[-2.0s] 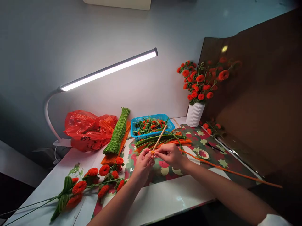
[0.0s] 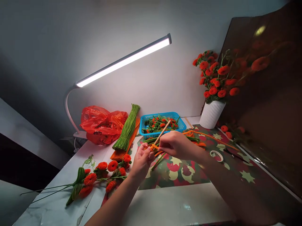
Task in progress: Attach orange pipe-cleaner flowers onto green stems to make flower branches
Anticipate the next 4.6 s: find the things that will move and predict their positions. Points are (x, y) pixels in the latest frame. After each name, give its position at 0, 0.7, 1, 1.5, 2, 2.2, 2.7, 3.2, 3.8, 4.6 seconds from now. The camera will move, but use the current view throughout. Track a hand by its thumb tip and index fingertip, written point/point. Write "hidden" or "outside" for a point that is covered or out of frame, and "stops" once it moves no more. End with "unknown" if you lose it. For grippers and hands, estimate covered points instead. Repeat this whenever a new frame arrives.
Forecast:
thin wooden stick: (161, 134) (179, 159) (183, 172) (160, 161) (158, 132) (160, 132) (160, 132) (161, 135) (180, 166) (157, 136)
long orange pipe cleaner: (198, 132) (199, 138) (196, 137) (193, 134) (195, 144) (198, 145) (198, 145) (197, 145) (206, 141) (200, 145)
left hand: (152, 147)/(147, 148) (156, 161)/(150, 159) (160, 167)/(152, 165) (158, 151)/(150, 153) (148, 147)/(146, 148) (152, 147)/(151, 147) (156, 151)/(157, 154) (155, 150)/(156, 159) (162, 161)/(151, 172) (150, 149)/(147, 161)
right hand: (160, 147)/(165, 151) (166, 159)/(167, 157) (166, 166)/(168, 164) (161, 147)/(164, 150) (154, 142)/(154, 143) (156, 143)/(153, 145) (155, 143)/(154, 143) (157, 152)/(152, 152) (167, 153)/(170, 155) (161, 153)/(171, 159)

